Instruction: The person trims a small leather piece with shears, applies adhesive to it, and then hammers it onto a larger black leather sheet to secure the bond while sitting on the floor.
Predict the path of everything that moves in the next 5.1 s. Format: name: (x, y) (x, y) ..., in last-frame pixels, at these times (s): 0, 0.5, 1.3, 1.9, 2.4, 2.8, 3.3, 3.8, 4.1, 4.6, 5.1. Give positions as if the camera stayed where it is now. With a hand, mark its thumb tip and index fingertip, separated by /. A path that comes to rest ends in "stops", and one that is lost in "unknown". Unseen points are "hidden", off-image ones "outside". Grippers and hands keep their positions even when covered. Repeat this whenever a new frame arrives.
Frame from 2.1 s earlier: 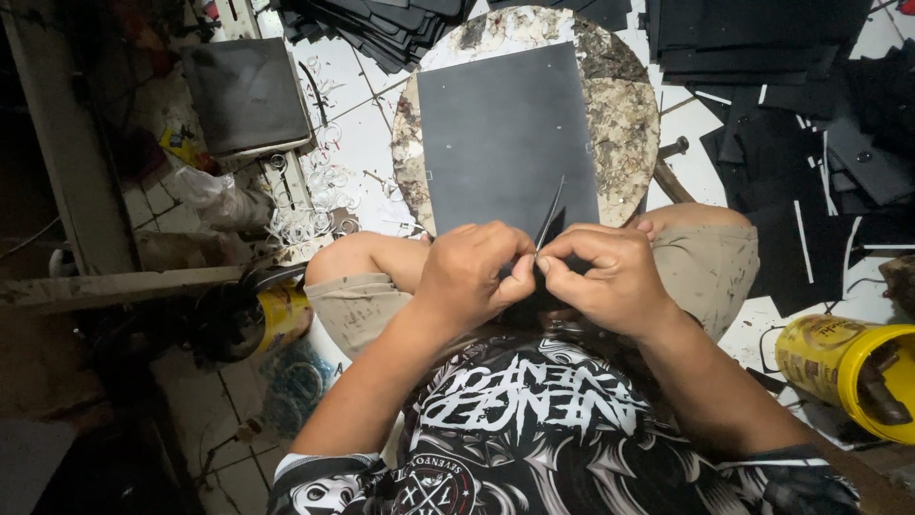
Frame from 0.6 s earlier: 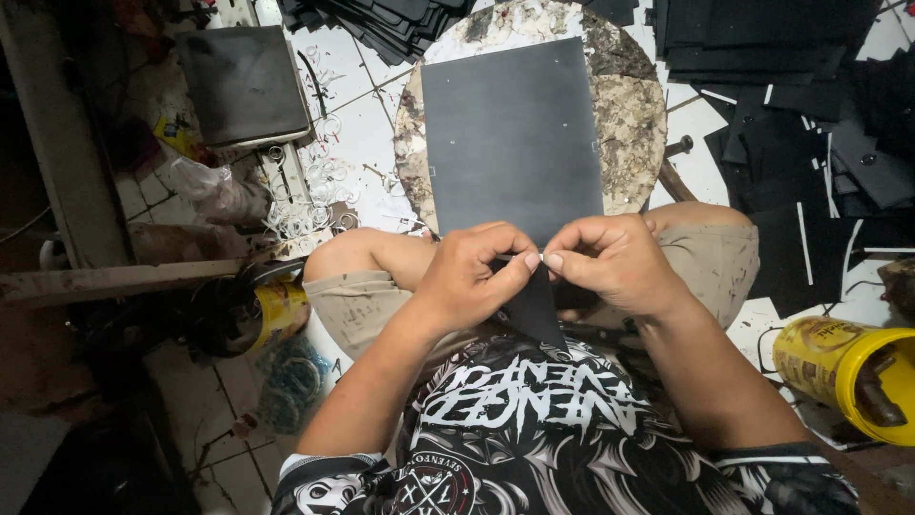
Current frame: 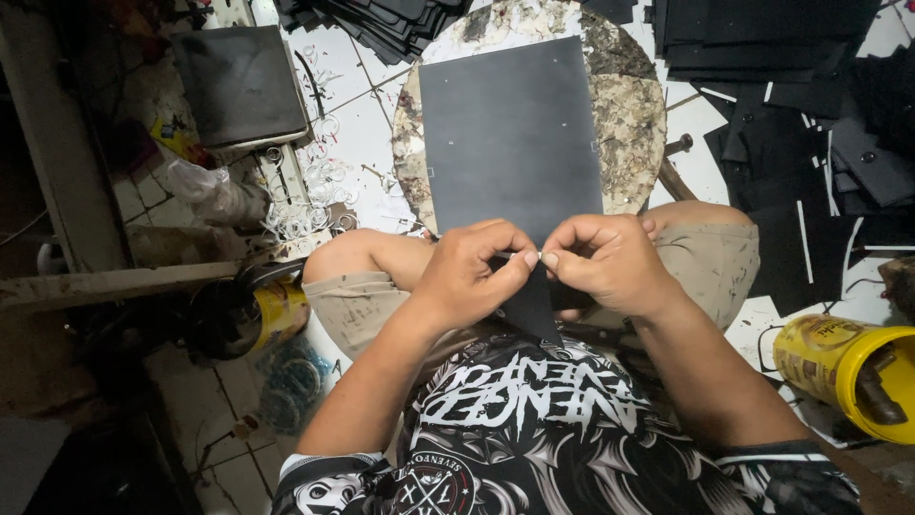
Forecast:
small black leather piece: (533, 298) (538, 274) (527, 267) (575, 249) (536, 230) (508, 208) (517, 178) stops
white tape backing strip: (539, 256) (542, 243) (523, 232) hidden hidden hidden hidden hidden hidden hidden hidden
left hand: (534, 252)/(531, 262) (536, 248)/(540, 233) (503, 232)/(494, 234) (336, 221)/(313, 182) (503, 246)/(514, 229) (466, 208)/(472, 203) (461, 180)/(454, 175) (462, 173)/(454, 170) stops
right hand: (545, 267)/(544, 265) (548, 252)/(549, 254) (559, 247)/(555, 250) (612, 233)/(614, 235) (524, 231)/(512, 226) (566, 199)/(571, 184) (573, 170)/(580, 162) stops

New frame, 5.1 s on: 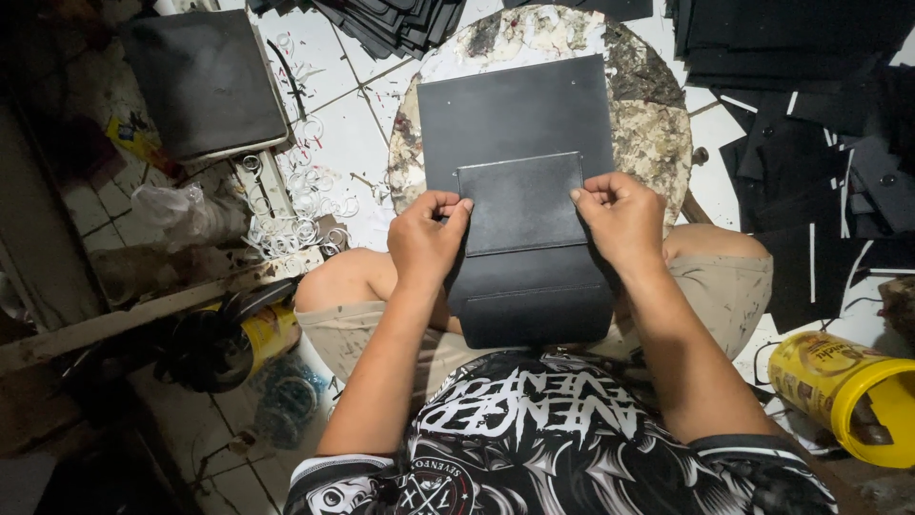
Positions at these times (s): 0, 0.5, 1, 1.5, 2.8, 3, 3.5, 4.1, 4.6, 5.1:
claw hammer: (695, 196) (695, 196) (695, 196) (695, 196) (695, 196) (695, 196) (695, 196) (695, 196) (686, 188) (731, 153)
left hand: (466, 206)/(455, 202) (467, 207)/(456, 204) (467, 208)/(456, 204) (465, 209)/(459, 190) (465, 231)/(462, 196) (465, 231)/(463, 196) (468, 229)/(462, 196) (567, 284)/(545, 207) stops
right hand: (579, 197)/(587, 188) (579, 196)/(586, 187) (574, 196)/(575, 171) (573, 196)/(574, 171) (571, 214)/(573, 174) (572, 215)/(573, 172) (572, 218)/(574, 173) (581, 208)/(582, 174) (667, 224)/(691, 210) (717, 172)/(746, 173)

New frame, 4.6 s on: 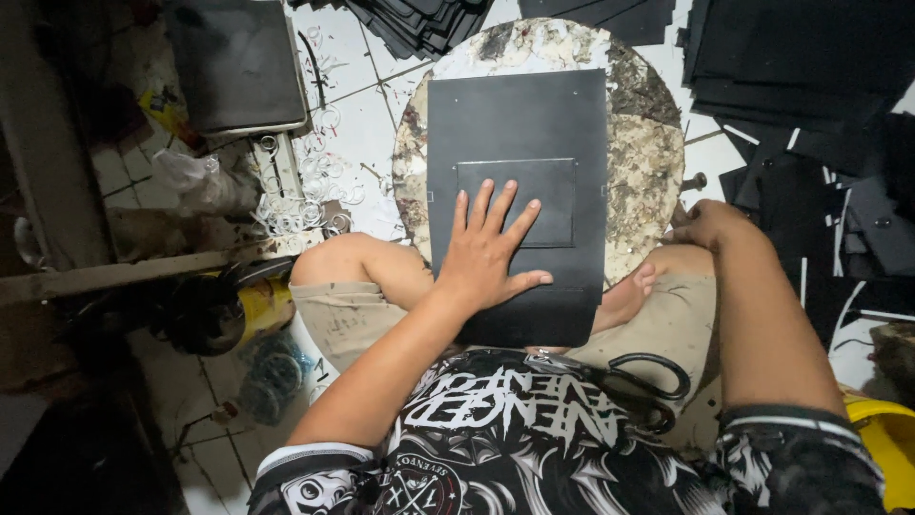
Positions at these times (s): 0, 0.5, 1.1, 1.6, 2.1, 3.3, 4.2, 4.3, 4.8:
claw hammer: (686, 207) (732, 177) (602, 174) (571, 172) (536, 180) (478, 162) (610, 168) (658, 148) (688, 192)
left hand: (551, 277)/(537, 202) (551, 278)/(538, 203) (550, 282)/(535, 203) (549, 280)/(534, 203) (544, 275)/(527, 211) (536, 275)/(521, 214) (541, 275)/(527, 212) (534, 271)/(518, 209) (456, 316)/(444, 298)
right hand: (663, 240)/(689, 229) (716, 193)/(745, 197) (600, 194)/(622, 200) (555, 194)/(588, 204) (539, 198)/(570, 201) (481, 186)/(521, 186) (600, 187)/(627, 199) (651, 168)/(663, 186) (679, 208)/(703, 204)

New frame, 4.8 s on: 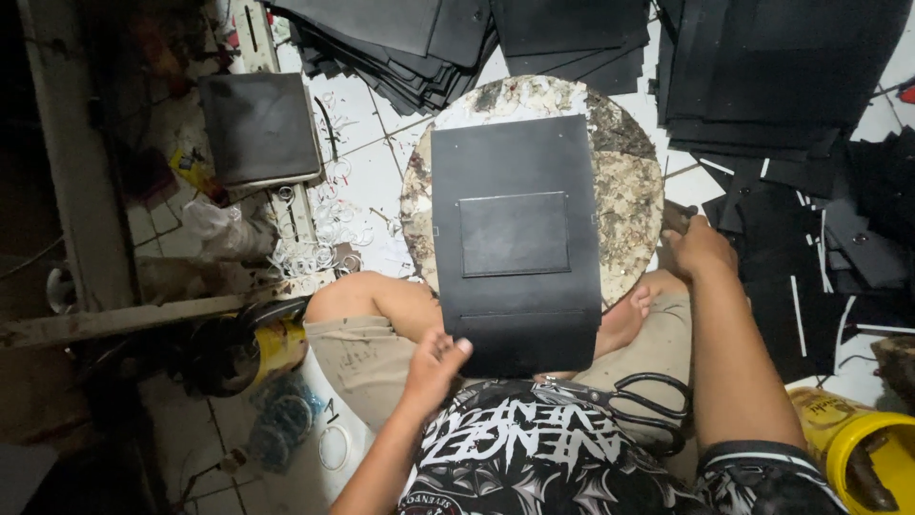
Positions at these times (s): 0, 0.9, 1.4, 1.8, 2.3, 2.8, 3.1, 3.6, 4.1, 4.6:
small black leather piece: (515, 235) (509, 233) (511, 225) outside outside stops
large black leather sheet: (518, 246) (507, 259) (496, 248) outside (785, 32) stops
large black leather sheet: (393, 21) (393, 21) (393, 21) (393, 21) (393, 21) (393, 21) (393, 21) (393, 21) (393, 21) outside
left hand: (467, 344)/(455, 328) (462, 378)/(466, 359) (391, 307)/(379, 283) outside (369, 196)/(355, 186) (399, 270)/(379, 282) (390, 275)/(371, 287) (383, 249)/(376, 246) (402, 70)/(405, 66) (412, 38)/(410, 57)
right hand: (671, 235)/(694, 230) (540, 152)/(544, 119) (584, 133)/(573, 117) (796, 85)/(818, 73) (691, 146)/(698, 146) (672, 235)/(694, 229) (654, 239)/(667, 239) (677, 183)/(687, 174) (628, 197)/(666, 171) (630, 198)/(674, 176)

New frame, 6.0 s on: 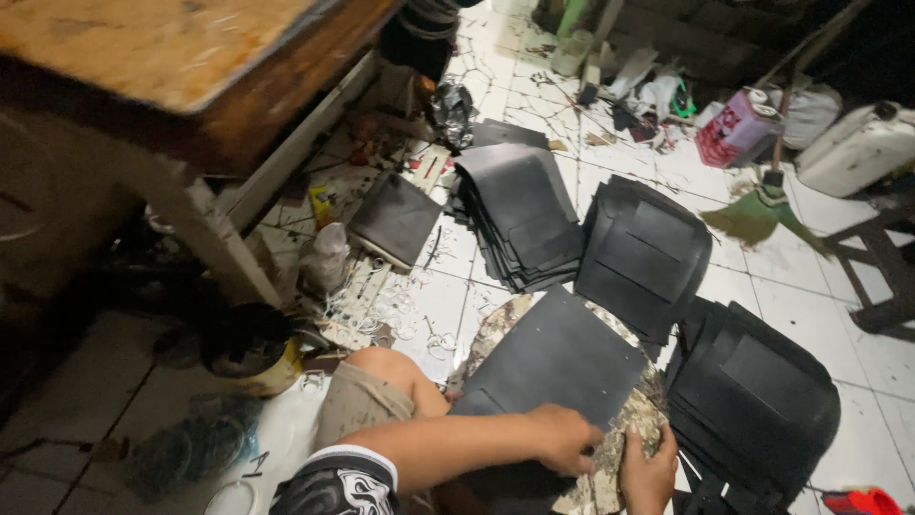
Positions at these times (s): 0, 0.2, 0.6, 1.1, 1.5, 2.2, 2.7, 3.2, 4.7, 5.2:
large black leather sheet: (543, 393) (551, 402) (542, 415) (544, 425) (541, 422) (516, 416) (516, 416) (529, 432) (542, 418) (542, 418)
small black leather piece: hidden hidden hidden hidden hidden hidden outside outside (541, 415) (539, 403)
left hand: (591, 465)/(603, 436) (555, 441)/(576, 404) (548, 461)/(558, 414) (551, 508)/(559, 449) (542, 505)/(553, 449) (430, 366)/(412, 360) (439, 365)/(418, 352) (507, 378)/(510, 353) (498, 371)/(498, 375) (489, 369)/(488, 374)
right hand: (635, 423)/(667, 428) (636, 429)/(671, 431) (646, 438)/(672, 438) (651, 436)/(678, 437) (654, 438)/(679, 436) outside outside outside unknown

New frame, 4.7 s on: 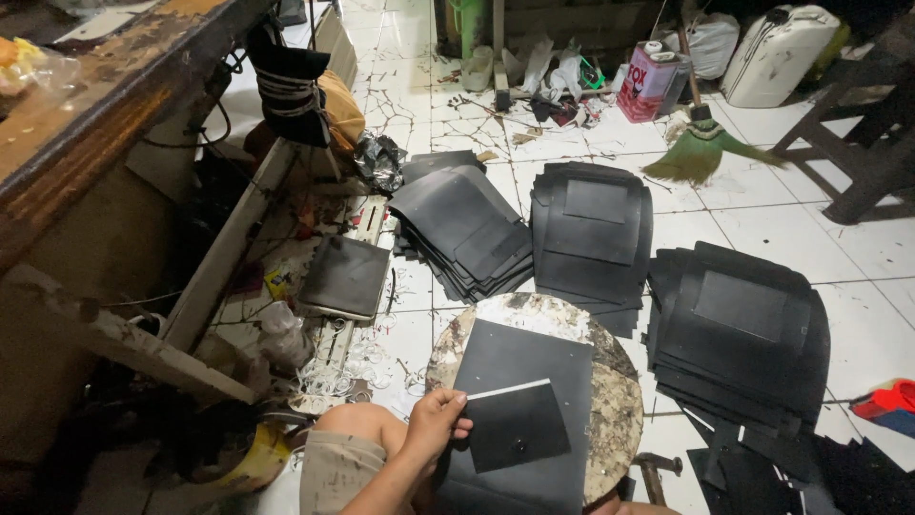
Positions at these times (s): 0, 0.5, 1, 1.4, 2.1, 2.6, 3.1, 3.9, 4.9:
black-handled shears: outside outside outside outside outside outside (525, 474) (523, 468) outside
small black leather piece: (516, 425) (515, 414) (519, 411) (516, 410) (527, 393) (534, 393) (537, 390) (540, 392) (547, 436)
left hand: (463, 396)/(466, 400) (458, 397)/(460, 402) (461, 395)/(462, 399) (457, 396)/(458, 401) (468, 386)/(470, 389) (472, 391)/(475, 392) (475, 394)/(479, 396) (482, 396)/(486, 399) (503, 423)/(514, 418)

